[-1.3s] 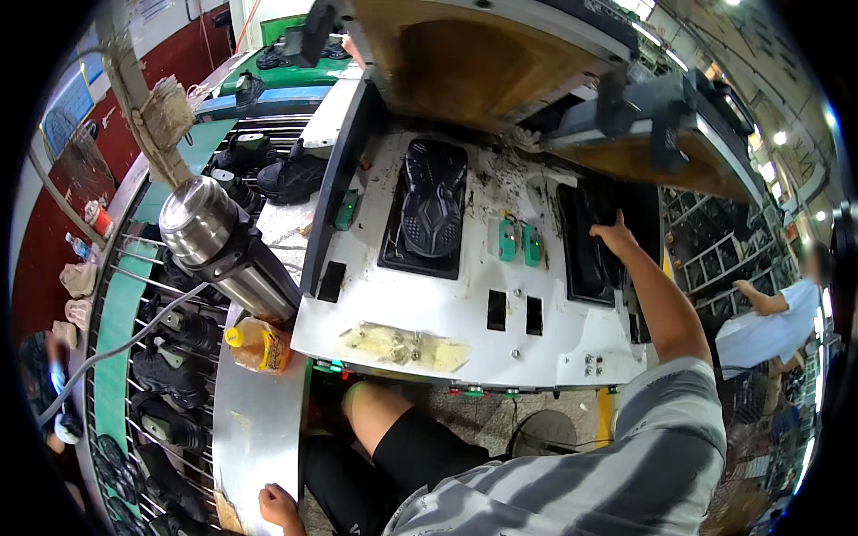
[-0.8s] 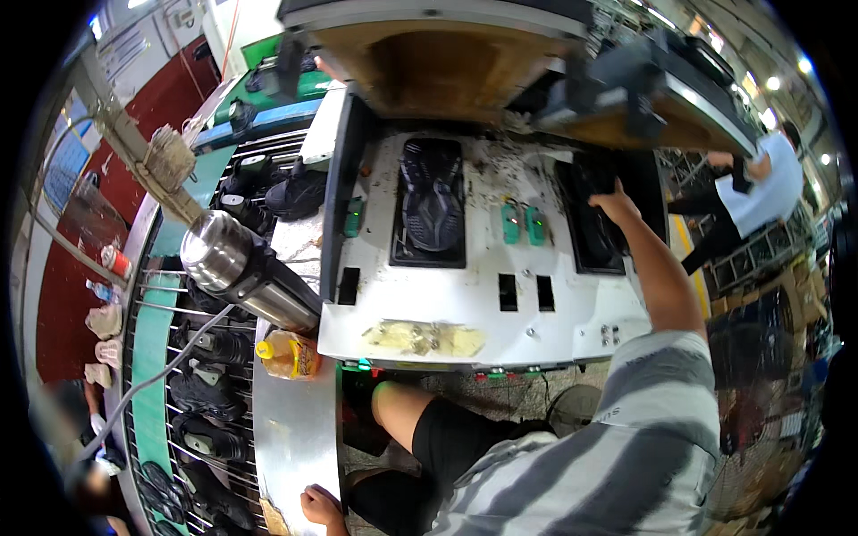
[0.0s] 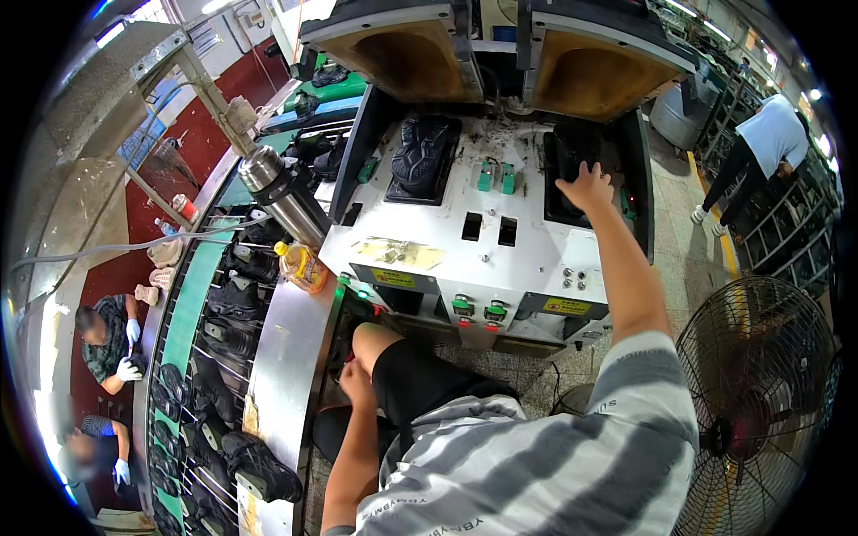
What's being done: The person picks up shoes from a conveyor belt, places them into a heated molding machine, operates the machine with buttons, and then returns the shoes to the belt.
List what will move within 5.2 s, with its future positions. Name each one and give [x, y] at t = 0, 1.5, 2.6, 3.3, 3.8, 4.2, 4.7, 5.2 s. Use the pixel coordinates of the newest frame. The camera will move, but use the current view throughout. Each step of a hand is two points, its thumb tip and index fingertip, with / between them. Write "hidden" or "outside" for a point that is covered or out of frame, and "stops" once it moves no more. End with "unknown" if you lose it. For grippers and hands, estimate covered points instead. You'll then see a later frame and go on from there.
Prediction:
black shoe on green last: [422, 153] [422, 144] [258, 403] [276, 407] stops
black shoe on green last: hidden [175, 381] [175, 381] [185, 358] [177, 353] [165, 352] [265, 333] [430, 140]
left hand: [357, 359]/[365, 370] [272, 483]/[259, 491] [286, 418]/[260, 422] [199, 360]/[182, 367] [166, 355]/[169, 361] [173, 384]/[174, 369] [275, 391]/[269, 363] [350, 359]/[354, 342]
right hand: [562, 184]/[585, 162] [405, 151]/[443, 134] [294, 384]/[289, 384] [282, 368]/[284, 368] [283, 373]/[283, 370] [281, 370]/[281, 365] [298, 335]/[298, 306] [427, 128]/[460, 102]

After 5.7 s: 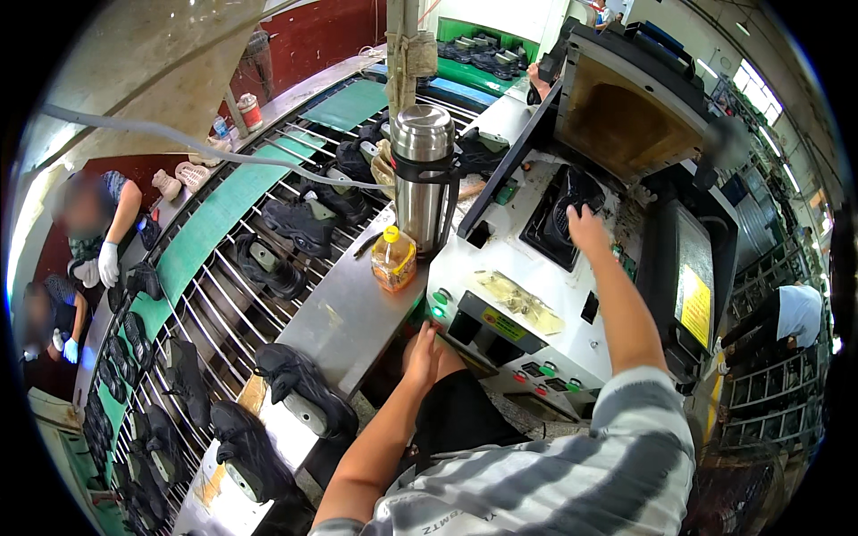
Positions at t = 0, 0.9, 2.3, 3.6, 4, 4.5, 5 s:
black shoe on green last: [306, 390] [298, 389] [236, 309] [212, 352] stops
black shoe on green last: [249, 453] [246, 461] [191, 355] [163, 413] stops
black shoe on green last: [188, 379] [188, 379] [188, 379] [188, 379] [188, 379] [187, 439] [193, 453]
left hand: [431, 328]/[433, 318] [297, 489]/[262, 490] [235, 362]/[213, 371] [283, 417]/[275, 413] [272, 434]/[257, 427] [169, 443]/[153, 449] [190, 455]/[178, 456]
right hand: [572, 212]/[590, 208] [327, 434]/[328, 391] [255, 337]/[258, 302] [299, 364]/[296, 347] [381, 397]/[375, 386] [455, 404]/[452, 398] [435, 409]/[434, 401]

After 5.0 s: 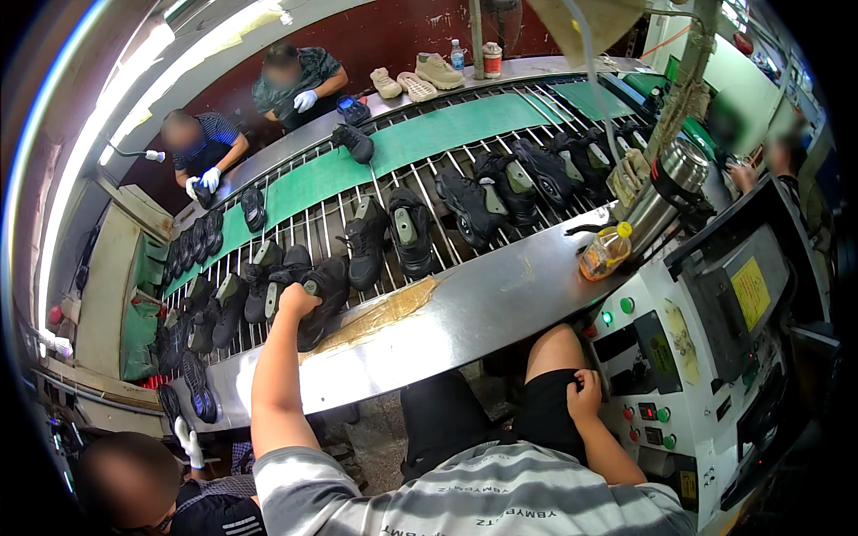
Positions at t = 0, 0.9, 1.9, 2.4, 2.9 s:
black shoe on green last: hidden [770, 405] [749, 455] [394, 325] [360, 275]
black shoe on green last: [322, 301] [503, 295] [466, 314] stops
left hand: [320, 302]/[302, 295] [460, 301]/[471, 297] [520, 406]/[527, 396] [369, 378]/[358, 355] [368, 294]/[348, 296]
right hand: [575, 383]/[578, 377] [773, 407]/[784, 414] [715, 447]/[725, 448] [465, 363]/[465, 341] [477, 339]/[496, 308]

